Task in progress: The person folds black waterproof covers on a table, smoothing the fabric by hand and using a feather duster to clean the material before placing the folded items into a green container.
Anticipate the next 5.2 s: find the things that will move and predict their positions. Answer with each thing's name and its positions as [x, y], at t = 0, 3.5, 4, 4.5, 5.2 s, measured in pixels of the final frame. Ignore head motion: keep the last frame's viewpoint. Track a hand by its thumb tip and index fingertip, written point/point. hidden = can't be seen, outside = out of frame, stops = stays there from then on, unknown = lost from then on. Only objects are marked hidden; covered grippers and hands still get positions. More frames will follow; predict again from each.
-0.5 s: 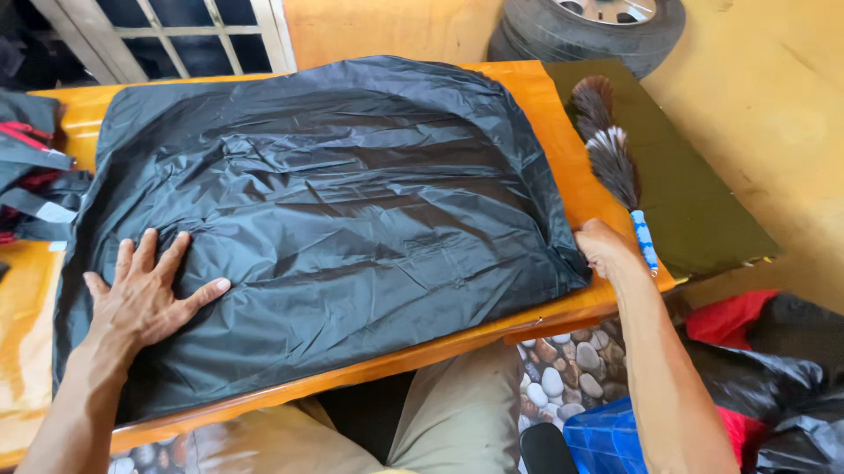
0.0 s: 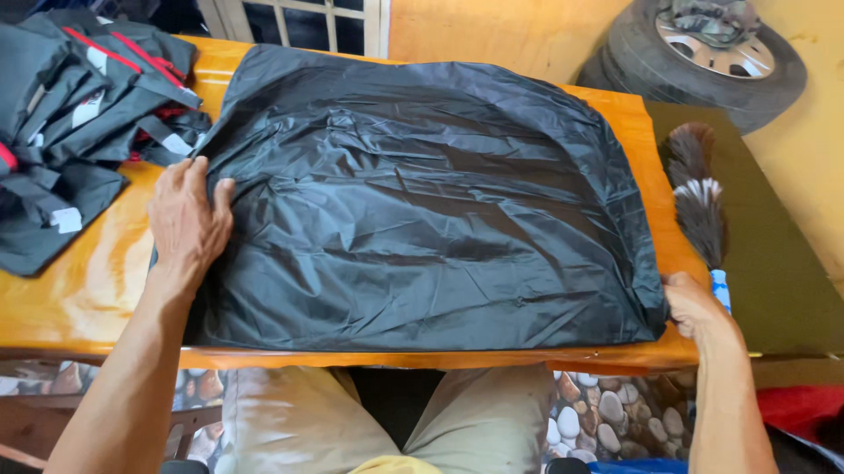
black waterproof cover: [415, 217] [450, 201] [425, 208] [403, 213] [402, 213]
right hand: [636, 305]/[632, 304] [699, 323]/[708, 335] [700, 312]/[724, 308] [476, 234]/[483, 202] [477, 243]/[489, 210]

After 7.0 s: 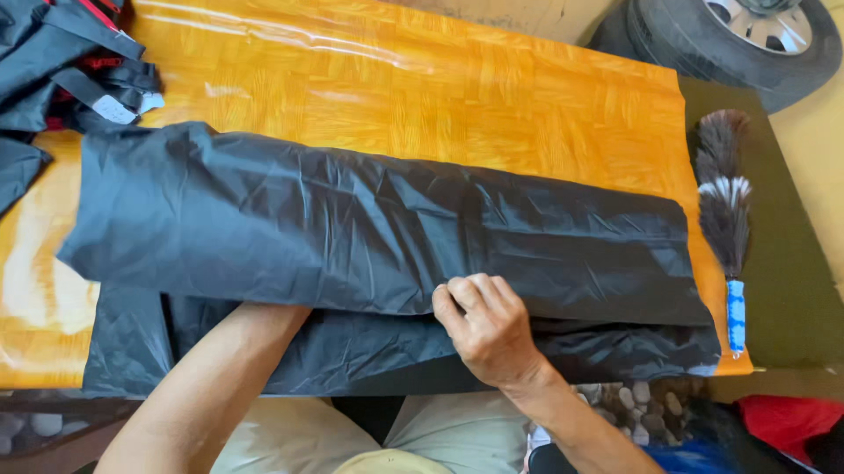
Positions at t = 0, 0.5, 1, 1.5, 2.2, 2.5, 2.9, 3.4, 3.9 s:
black waterproof cover: [402, 257] [425, 267] [415, 277] [395, 280] [404, 211] [398, 216] [412, 216] stops
left hand: [412, 249]/[405, 234] [351, 259]/[360, 235] [424, 378]/[421, 337] [426, 407]/[404, 368] [434, 322]/[418, 271] [429, 320]/[406, 275] [431, 322]/[404, 275] [437, 324]/[397, 271] [436, 329]/[397, 280]
right hand: [441, 295]/[441, 299] [455, 299]/[442, 306] [452, 305]/[438, 311] [449, 349]/[442, 354] [438, 261]/[435, 265] [432, 291]/[426, 288] [438, 299]/[430, 297] [435, 303]/[428, 302] [430, 313]/[423, 303]

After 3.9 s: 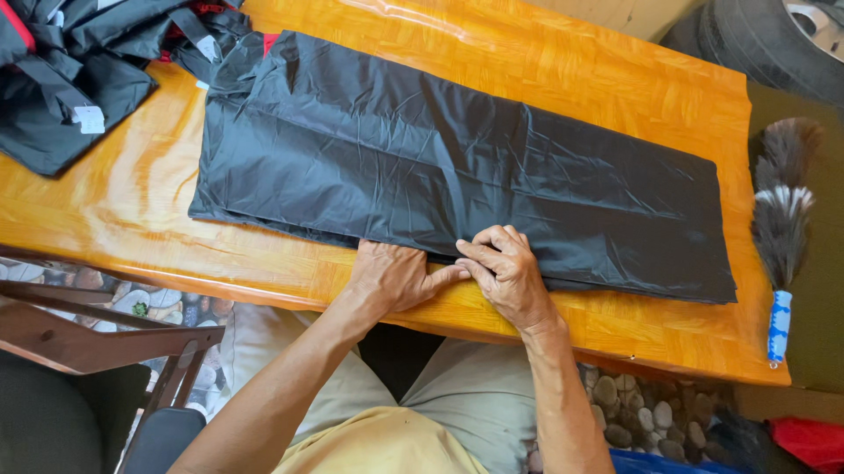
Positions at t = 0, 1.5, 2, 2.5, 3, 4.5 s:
black waterproof cover: [455, 174] [429, 168] [428, 175] [417, 176] [422, 181] [425, 183]
left hand: [467, 276]/[435, 231] [516, 193]/[501, 133] stops
right hand: [463, 264]/[457, 253] [497, 288]/[530, 242] [522, 192]/[559, 151] [510, 146]/[536, 124] [604, 153]/[634, 146] [641, 160]/[680, 156]

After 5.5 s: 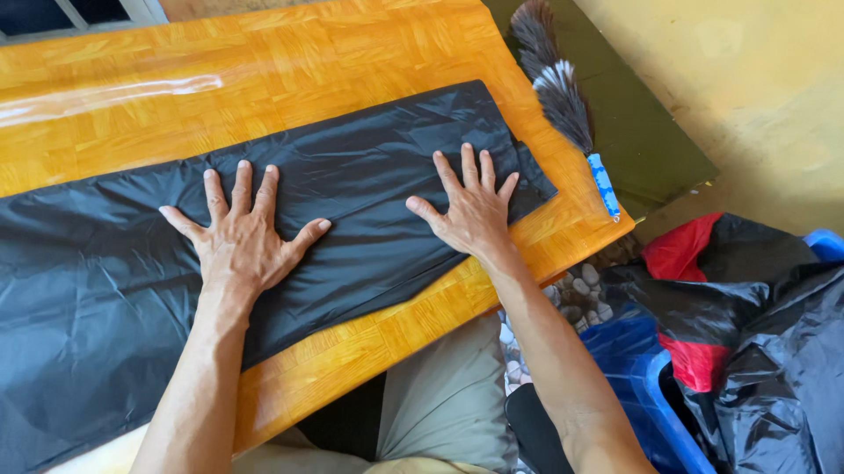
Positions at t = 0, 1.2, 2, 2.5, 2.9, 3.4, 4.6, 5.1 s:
black waterproof cover: [237, 257] [250, 247] [275, 248] [260, 251] [263, 250] [270, 257] [287, 248] [288, 245]
left hand: [328, 227]/[274, 174] [310, 225]/[258, 170] [103, 200]/[19, 201] [102, 202]/outside outside [208, 187]/[168, 157] [276, 173]/[237, 155] [43, 221]/outside
right hand: [411, 209]/[438, 161] [245, 173]/[251, 140] [247, 186]/[261, 152] [232, 207]/[257, 149] [232, 211]/[256, 149] [240, 212]/[258, 152] [264, 208]/[263, 150] [235, 215]/[260, 150]

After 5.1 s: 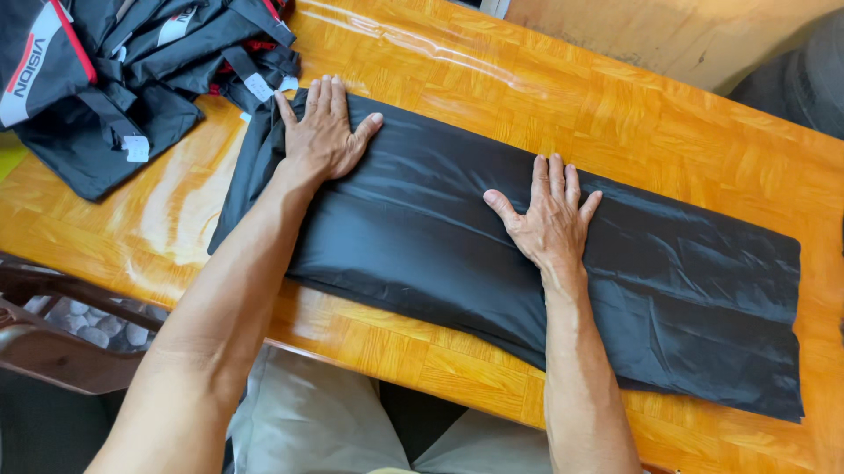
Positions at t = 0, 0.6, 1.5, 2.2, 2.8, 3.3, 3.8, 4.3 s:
black waterproof cover: [501, 250] [503, 254] [515, 250] [520, 257] [520, 247] [515, 251] [511, 252] [477, 237]
left hand: [383, 123]/[337, 86] [514, 256]/[498, 192] [241, 221]/[210, 187] [246, 249]/[237, 215] [304, 98]/[295, 99] [309, 104]/[303, 93] [297, 113]/[300, 65] [451, 177]/[427, 126]

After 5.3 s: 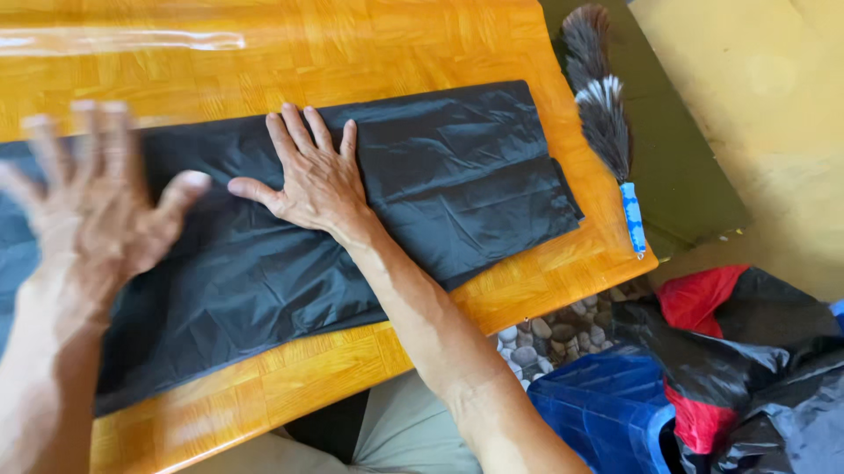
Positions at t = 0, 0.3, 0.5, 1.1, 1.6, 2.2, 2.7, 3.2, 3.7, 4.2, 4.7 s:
black waterproof cover: [251, 237] [256, 237] [249, 238] [237, 240] [247, 235] [215, 248] [231, 246] [240, 242] [236, 242] [229, 248] [261, 233]
left hand: [199, 188]/[118, 128] [283, 210]/[255, 149] [288, 215]/[249, 149] [300, 230]/[251, 149] [309, 230]/[251, 146] [305, 235]/[249, 146] [304, 236]/[254, 150] [306, 235]/[254, 151] [307, 235]/[253, 150] [311, 231]/[252, 148] [303, 237]/[242, 152]
right hand: [239, 195]/[273, 125] [266, 173]/[277, 126] [304, 164]/[308, 116] [464, 94]/[479, 69] [332, 295]/[327, 211] [477, 182]/[492, 151] [302, 176]/[317, 118] [438, 117]/[458, 83] [325, 214]/[351, 127] [460, 210]/[481, 162] [245, 181]/[254, 132]

